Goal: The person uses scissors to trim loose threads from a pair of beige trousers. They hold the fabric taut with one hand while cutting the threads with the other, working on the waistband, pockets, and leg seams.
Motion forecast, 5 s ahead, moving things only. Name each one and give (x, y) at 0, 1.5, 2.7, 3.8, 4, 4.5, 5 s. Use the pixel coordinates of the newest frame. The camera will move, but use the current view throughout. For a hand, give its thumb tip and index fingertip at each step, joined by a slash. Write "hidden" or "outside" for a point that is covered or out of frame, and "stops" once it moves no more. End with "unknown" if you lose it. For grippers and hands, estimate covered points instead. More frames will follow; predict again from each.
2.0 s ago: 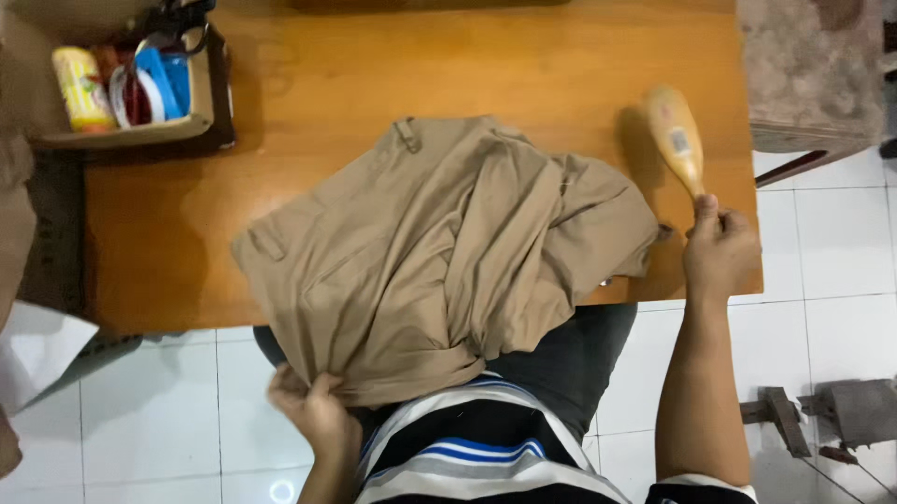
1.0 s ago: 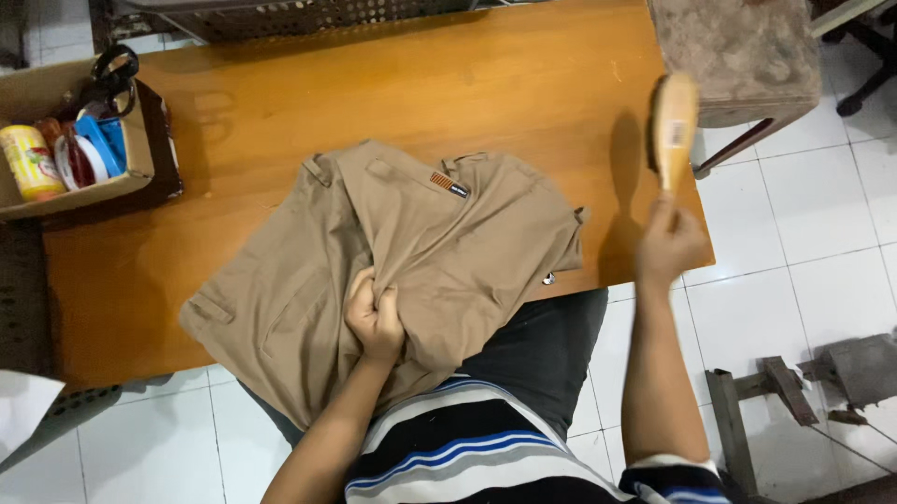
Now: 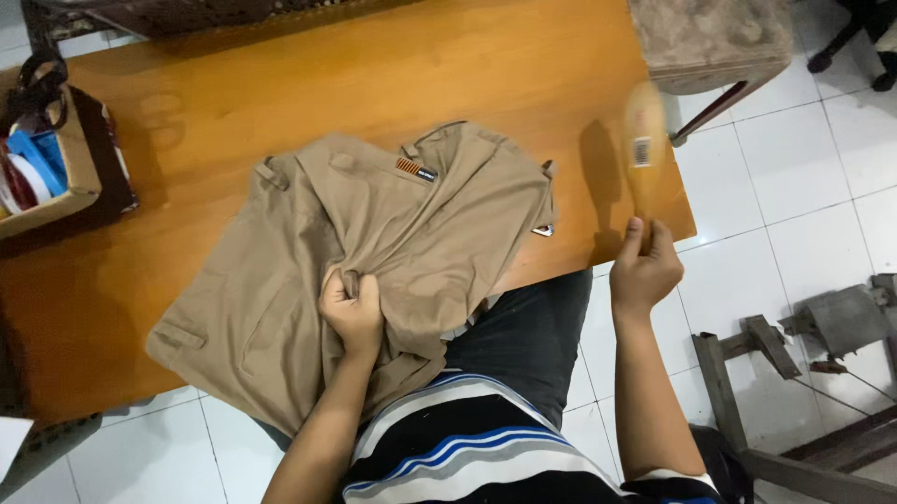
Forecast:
beige trousers: (357, 273) (357, 283) (335, 316) (354, 314) (340, 312) (326, 318) (327, 315)
wooden clothes brush: (643, 161) (597, 171) stops
black and silver thread snips: (541, 230) (609, 282) (454, 261) (486, 256) (451, 270) outside (308, 407)
left hand: (365, 281)/(357, 302) (285, 274)/(288, 270) (321, 343)/(296, 298) (322, 339)/(329, 318) (347, 351)/(358, 346) (384, 364)/(377, 370) (381, 358)/(382, 363)
right hand: (634, 221)/(639, 228) (574, 276)/(589, 280) (449, 248)/(489, 267) (498, 237)/(520, 263) (472, 233)/(503, 254) (392, 362)/(460, 393) (428, 327)/(473, 344)

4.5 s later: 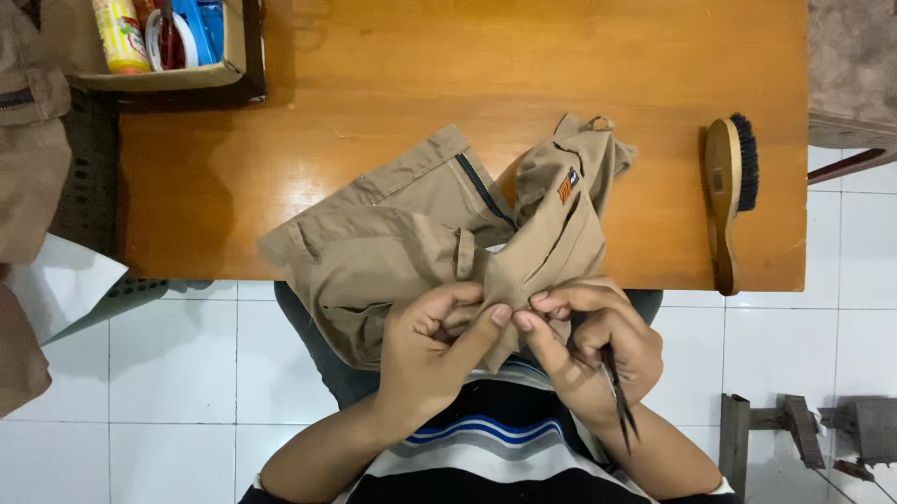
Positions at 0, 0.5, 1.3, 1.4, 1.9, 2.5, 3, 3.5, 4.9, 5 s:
black and silver thread snips: (617, 395) (662, 317) (648, 298) (647, 291) (648, 315) (666, 317) (682, 301) (561, 342) (569, 390) (568, 390)
left hand: (505, 314)/(493, 318) (502, 308)/(498, 313) (508, 314)/(491, 316) (507, 313)/(496, 311) (508, 308)/(501, 311) (544, 331)/(520, 287) (522, 315)/(503, 274) (514, 305)/(497, 280) (493, 319)/(505, 290) (499, 323)/(505, 292)
right hand: (522, 314)/(587, 365) (557, 292)/(602, 323) (538, 304)/(597, 325) (536, 303)/(593, 320) (533, 305)/(593, 326) (559, 318)/(606, 336) (705, 323)/(620, 323) (563, 352)/(563, 338) (529, 333)/(542, 326) (532, 331)/(542, 323)

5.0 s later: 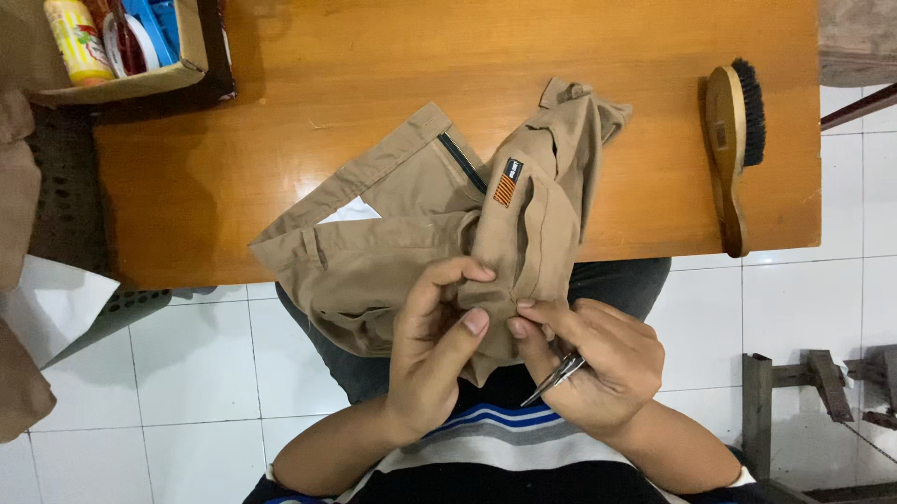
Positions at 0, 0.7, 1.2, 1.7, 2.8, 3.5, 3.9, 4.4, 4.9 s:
black and silver thread snips: (556, 377) (594, 340) (558, 338) (559, 329) (624, 278) (653, 246) (657, 246) (659, 239) (664, 244)
left hand: (478, 313)/(484, 280) (494, 315)/(470, 277) (476, 313)/(459, 275) (475, 303)/(451, 276) (415, 309)/(417, 297) (421, 318)/(393, 320) (377, 275)/(391, 266) (393, 288)/(388, 263) (408, 326)/(382, 271)
right hand: (515, 317)/(526, 308) (538, 309)/(543, 304) (496, 320)/(515, 312) (501, 321)/(529, 317) (564, 252)/(612, 281) (560, 240)/(628, 266) (567, 234)/(617, 266) (583, 226)/(623, 259) (592, 227)/(629, 262)

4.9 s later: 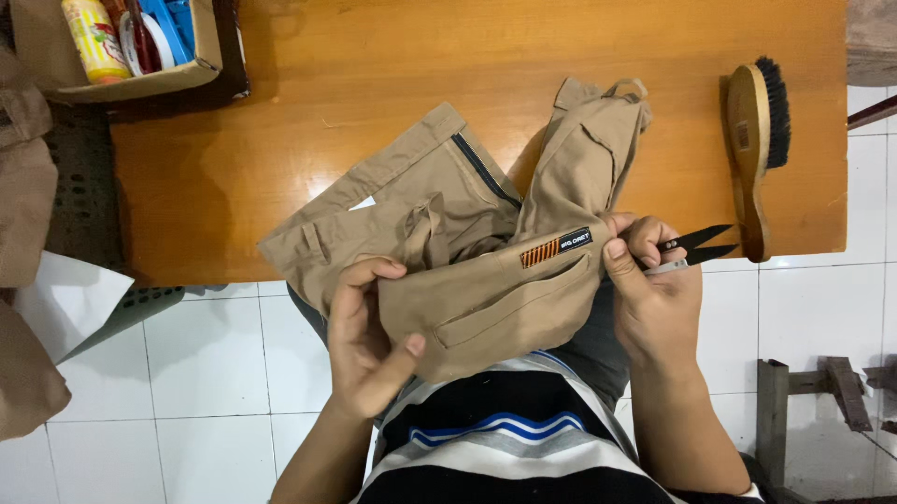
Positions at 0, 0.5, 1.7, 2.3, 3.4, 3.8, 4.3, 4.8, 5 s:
beige trousers: (469, 245) (465, 242) (456, 238) (484, 243) (468, 230) (462, 228) stops
black and silver thread snips: (685, 252) (675, 251) (595, 305) (739, 309) (626, 240) (629, 273) (623, 241) (616, 220) (627, 233)
left hand: (421, 332)/(394, 275) (465, 332)/(411, 273) (491, 367)/(449, 348) (461, 281)/(474, 255) (465, 240)/(431, 186) (500, 271)/(488, 227) (532, 296)/(531, 263) (523, 301)/(515, 267) (509, 305)/(515, 297)
right hand: (610, 233)/(648, 270) (607, 233)/(647, 257) (549, 260)/(574, 287) (684, 258)/(717, 294) (620, 223)/(624, 233) (613, 227)/(625, 267) (580, 215)/(603, 236) (566, 238)/(599, 242) (566, 298)/(617, 258)

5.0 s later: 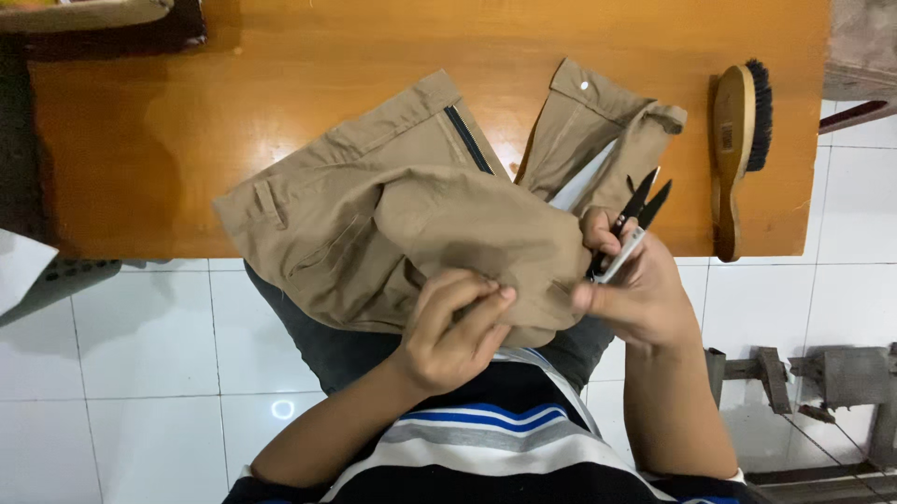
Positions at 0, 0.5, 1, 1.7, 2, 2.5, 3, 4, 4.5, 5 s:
beige trousers: (455, 210) (450, 219) (456, 218) (491, 224) (515, 214) (505, 210) (535, 194) (530, 206) (540, 198) (544, 197)
black and silver thread snips: (629, 228) (627, 254) (617, 253) (717, 227) (795, 152) (632, 238) (622, 259) (621, 267) (563, 330) (551, 327)
left hand: (503, 298)/(513, 291) (504, 321)/(510, 331) (499, 326)/(533, 338) (386, 260)/(369, 229) (333, 248)/(332, 287) (321, 260)/(403, 258) (440, 294)/(479, 230) (483, 289)/(482, 283) (507, 284)/(468, 315) (513, 287)/(462, 315)
right hand: (562, 292)/(615, 253) (543, 316)/(609, 284) (539, 309)/(600, 281) (652, 260)/(704, 243) (674, 200)/(766, 166) (563, 223)/(602, 242) (542, 247)/(592, 279) (528, 262)/(590, 292) (541, 332)/(596, 279) (540, 330)/(556, 300)

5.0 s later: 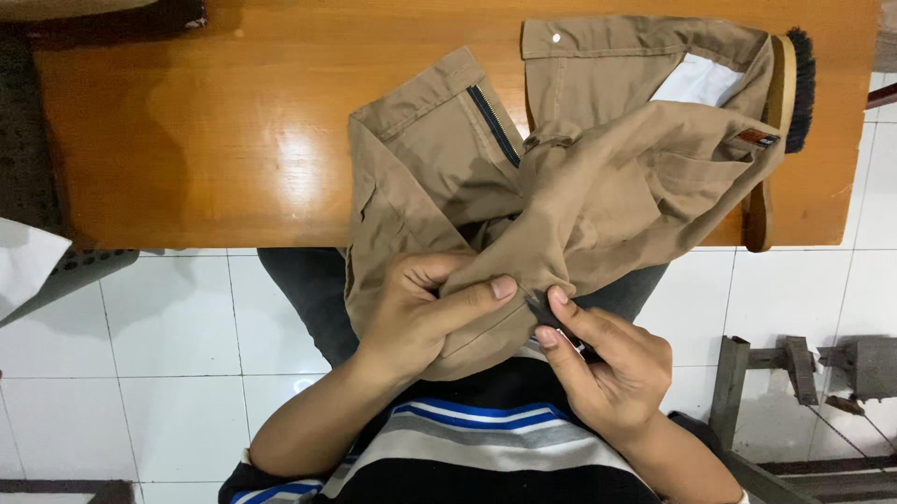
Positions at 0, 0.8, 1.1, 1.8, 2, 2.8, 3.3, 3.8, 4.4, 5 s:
black and silver thread snips: (555, 325) (563, 323) (595, 296) (654, 161) (671, 156) (540, 334) (549, 343) (534, 331) (555, 346) (578, 341)
left hand: (513, 286)/(459, 315) (495, 274)/(497, 283) (493, 264)/(491, 286) (469, 352)/(490, 280) (481, 344)/(503, 268) (487, 316)/(495, 240) (491, 318)/(494, 241) (499, 324)/(502, 243) (500, 320)/(506, 244) (496, 316)/(502, 243)
right hand: (544, 328)/(561, 297) (552, 332)/(575, 297) (532, 328)/(581, 266) (631, 148)/(611, 178) (681, 173)/(645, 145) (532, 334)/(544, 308) (539, 337)/(552, 309) (539, 337)/(544, 314) (509, 352)/(534, 307) (524, 320)/(530, 308)

